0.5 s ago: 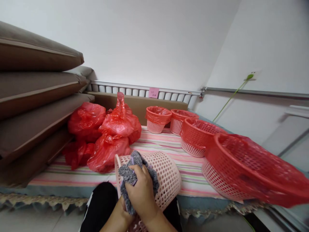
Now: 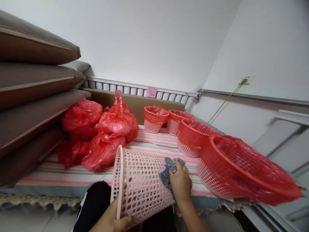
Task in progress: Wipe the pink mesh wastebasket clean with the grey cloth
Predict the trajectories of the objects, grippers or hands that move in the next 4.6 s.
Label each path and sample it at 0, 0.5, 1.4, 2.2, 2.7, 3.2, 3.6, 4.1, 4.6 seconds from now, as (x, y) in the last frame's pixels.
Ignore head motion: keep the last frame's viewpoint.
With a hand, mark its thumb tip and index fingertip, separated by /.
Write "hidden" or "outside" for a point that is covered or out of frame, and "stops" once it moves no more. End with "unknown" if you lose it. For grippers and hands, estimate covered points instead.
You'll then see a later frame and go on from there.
pink mesh wastebasket: (143, 186) (143, 178) (140, 185) (146, 181) (151, 174) (149, 178) (147, 179) (150, 174) (145, 180)
grey cloth: (171, 173) (125, 180) (172, 178) (163, 172) (147, 170) (179, 172) (177, 175) (144, 171) (173, 168)
left hand: (135, 211)/(138, 184) (128, 202)/(133, 195) (139, 210)/(140, 177) (143, 200)/(138, 173) (144, 199)/(143, 177) (149, 200)/(142, 175) (148, 200)/(143, 175) (149, 200)/(147, 179) (148, 212)/(147, 177)
right hand: (174, 167)/(173, 161) (119, 187)/(115, 173) (170, 170)/(173, 165) (160, 162)/(164, 157) (148, 177)/(143, 163) (180, 169)/(181, 163) (178, 169)/(180, 164) (143, 177)/(137, 164) (172, 163)/(173, 157)

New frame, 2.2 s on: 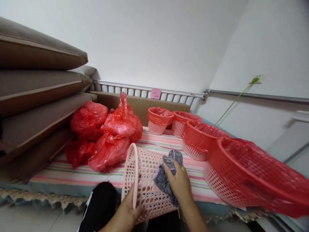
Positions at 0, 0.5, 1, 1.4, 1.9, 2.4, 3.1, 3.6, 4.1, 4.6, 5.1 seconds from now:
pink mesh wastebasket: (150, 182) (155, 176) (153, 180) (151, 181) (154, 176) (149, 181) (153, 178) (150, 180) (149, 181) (155, 180) (151, 186)
grey cloth: (167, 174) (151, 172) (184, 176) (182, 178) (148, 172) (178, 171) (149, 167) (176, 171) (176, 172) (146, 170) (177, 170)
left hand: (147, 202)/(142, 175) (148, 201)/(147, 179) (154, 202)/(146, 176) (152, 202)/(147, 177) (153, 203)/(151, 181) (152, 214)/(151, 179) (151, 209)/(153, 182) (154, 194)/(148, 168) (149, 200)/(146, 170) (152, 199)/(145, 173) (155, 210)/(147, 177)
right hand: (165, 164)/(169, 159) (152, 179)/(147, 164) (185, 171)/(186, 166) (183, 172)/(185, 166) (147, 179)/(141, 165) (176, 165)/(178, 160) (152, 169)/(148, 158) (176, 165)/(177, 159) (175, 167)/(177, 161) (146, 176)/(140, 162) (177, 163)/(179, 157)

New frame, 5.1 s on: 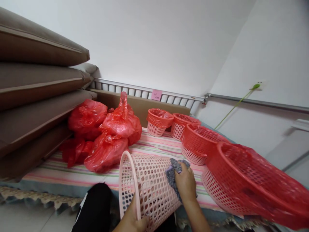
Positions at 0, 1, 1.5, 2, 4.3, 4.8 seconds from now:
pink mesh wastebasket: (150, 190) (147, 185) (146, 183) (137, 177) hidden (146, 180)
grey cloth: (176, 174) (176, 174) (184, 182) (160, 171) hidden (141, 171)
right hand: (176, 167)/(179, 161) (178, 168)/(179, 162) (181, 179)/(185, 170) (158, 169)/(161, 163) unknown

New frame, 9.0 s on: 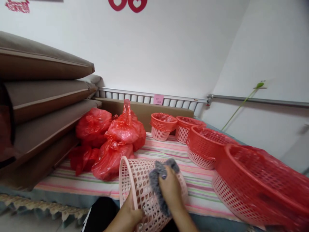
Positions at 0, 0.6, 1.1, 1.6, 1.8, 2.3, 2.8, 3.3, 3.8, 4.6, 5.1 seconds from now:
pink mesh wastebasket: (151, 192) (151, 196) (154, 197) (155, 200) (155, 202) (154, 204) (154, 201) (157, 204) hidden hidden (156, 204)
grey cloth: (162, 180) (174, 177) (148, 186) (184, 181) (185, 183) (173, 184) (160, 177) (185, 189) (140, 191) (136, 185) (183, 189)
left hand: (148, 217)/(143, 176) outside/(149, 200) (147, 213)/(142, 180) outside/(143, 194) outside/(144, 193) (150, 226)/(143, 183) (144, 231)/(141, 194) (150, 219)/(139, 183) unknown
right hand: (162, 174)/(159, 166) (177, 173)/(178, 167) (151, 179)/(150, 171) (183, 172)/(185, 168) (185, 176)/(189, 172) (169, 178)/(170, 170) (167, 179)/(163, 168) (184, 181)/(186, 176) (143, 192)/(140, 177) (136, 185)/(134, 173) (187, 185)/(187, 178)

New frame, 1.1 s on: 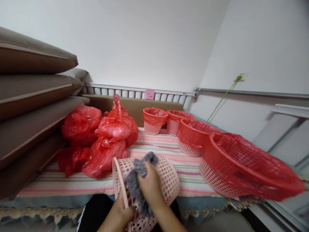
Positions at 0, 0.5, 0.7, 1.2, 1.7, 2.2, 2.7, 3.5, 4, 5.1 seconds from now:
pink mesh wastebasket: (146, 188) (147, 191) (146, 193) (146, 194) (146, 191) (149, 194) hidden hidden (147, 194) (148, 195)
grey cloth: (140, 179) (174, 169) (174, 171) (164, 173) (151, 168) (175, 177) (132, 184) (127, 179) (173, 177) (174, 175)
left hand: (139, 204)/(134, 174) (139, 225)/(135, 186) (139, 229)/(136, 186) (141, 215)/(135, 176) (136, 221)/(134, 187) (141, 209)/(131, 177) unknown
right hand: (142, 172)/(141, 164) (173, 162)/(174, 158) (175, 165)/(178, 161) (160, 168)/(161, 162) (157, 170)/(154, 160) (174, 170)/(175, 165) (135, 185)/(131, 171) (127, 179)/(125, 168) (177, 173)/(177, 167) (173, 166)/(175, 161)

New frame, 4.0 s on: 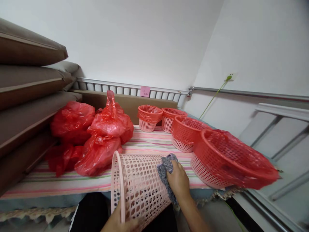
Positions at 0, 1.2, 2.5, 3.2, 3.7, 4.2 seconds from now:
pink mesh wastebasket: (141, 189) (142, 190) (141, 191) (147, 176) (148, 177) (151, 178)
grey cloth: (167, 171) (167, 170) (171, 181) (156, 165) (173, 164) (175, 168)
left hand: (135, 216)/(132, 182) (136, 211)/(130, 175) (134, 201)/(130, 169) (141, 202)/(142, 179) (146, 205)/(147, 183) (148, 185)/(136, 163)
right hand: (170, 168)/(170, 162) (167, 162)/(169, 157) (172, 176)/(173, 168) (153, 160)/(154, 153) (172, 164)/(172, 156) (177, 165)/(179, 160)

